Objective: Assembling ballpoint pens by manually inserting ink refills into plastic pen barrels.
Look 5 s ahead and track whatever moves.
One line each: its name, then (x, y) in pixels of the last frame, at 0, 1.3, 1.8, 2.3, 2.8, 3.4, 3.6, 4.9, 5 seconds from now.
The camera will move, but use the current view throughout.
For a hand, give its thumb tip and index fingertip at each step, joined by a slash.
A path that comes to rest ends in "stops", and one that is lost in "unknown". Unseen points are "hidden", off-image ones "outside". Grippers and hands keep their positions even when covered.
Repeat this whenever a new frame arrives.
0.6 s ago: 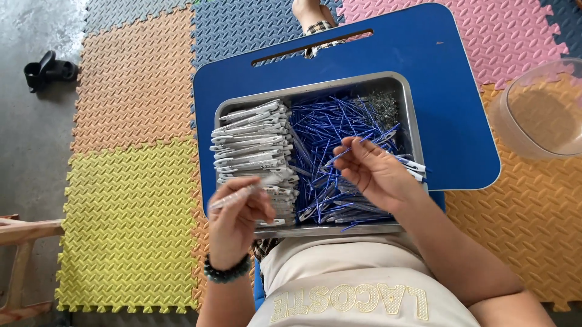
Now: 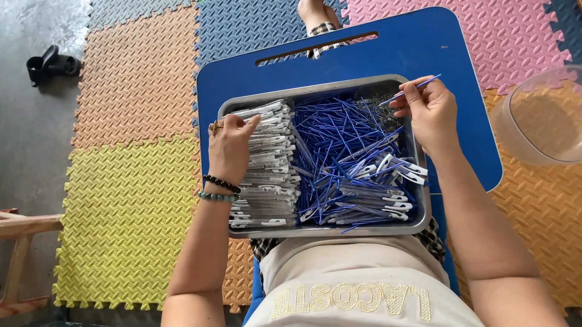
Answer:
white and clear pen barrel: hidden hidden (304, 164) (315, 192) (318, 192) (318, 193) (318, 192) (324, 204) (323, 203)
blue ink refill: (414, 88) hidden hidden (355, 161) (346, 169) (351, 185) (350, 186) (420, 96) (397, 105)
blue ink refill: hidden hidden hidden hidden hidden hidden hidden (366, 106) (354, 122)
left hand: (240, 138)/(258, 118) (263, 133)/(265, 105) (300, 162)/(299, 139) (309, 182)/(312, 165) (312, 189)/(311, 167) (311, 191)/(308, 170) (311, 192)/(308, 170) (321, 199)/(324, 177) (319, 199)/(320, 175)
right hand: (411, 84)/(404, 88) (303, 132)/(308, 126) (318, 198)/(312, 196) (353, 156)/(337, 166) (325, 175)/(326, 174) (324, 186)/(329, 184) (322, 186)/(328, 184) (382, 82)/(369, 85) (353, 107)/(349, 110)

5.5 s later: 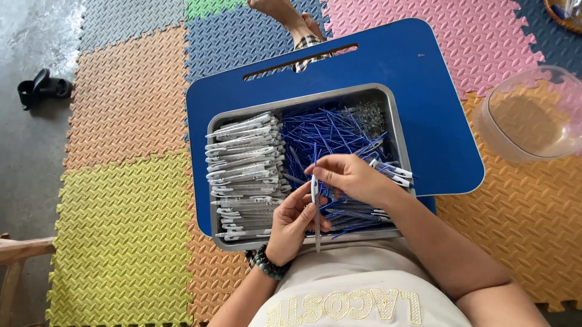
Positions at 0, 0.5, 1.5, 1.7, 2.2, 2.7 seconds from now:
white and clear pen barrel: (316, 213) (293, 221) hidden hidden hidden hidden
white and clear pen barrel: hidden hidden hidden hidden (280, 171) (312, 179)
blue ink refill: (352, 139) (326, 162) (370, 97) (363, 110) (369, 113) (335, 149)
left hand: (312, 205)/(311, 180) (295, 202)/(305, 198) (260, 141)/(259, 136) (296, 151)/(300, 151) (259, 171)/(259, 168) (301, 210)/(303, 197)
right hand: (316, 167)/(309, 169) (332, 149)/(326, 155) (364, 102)/(361, 104) (356, 115)/(352, 115) (364, 119)/(361, 125) (330, 159)/(337, 156)

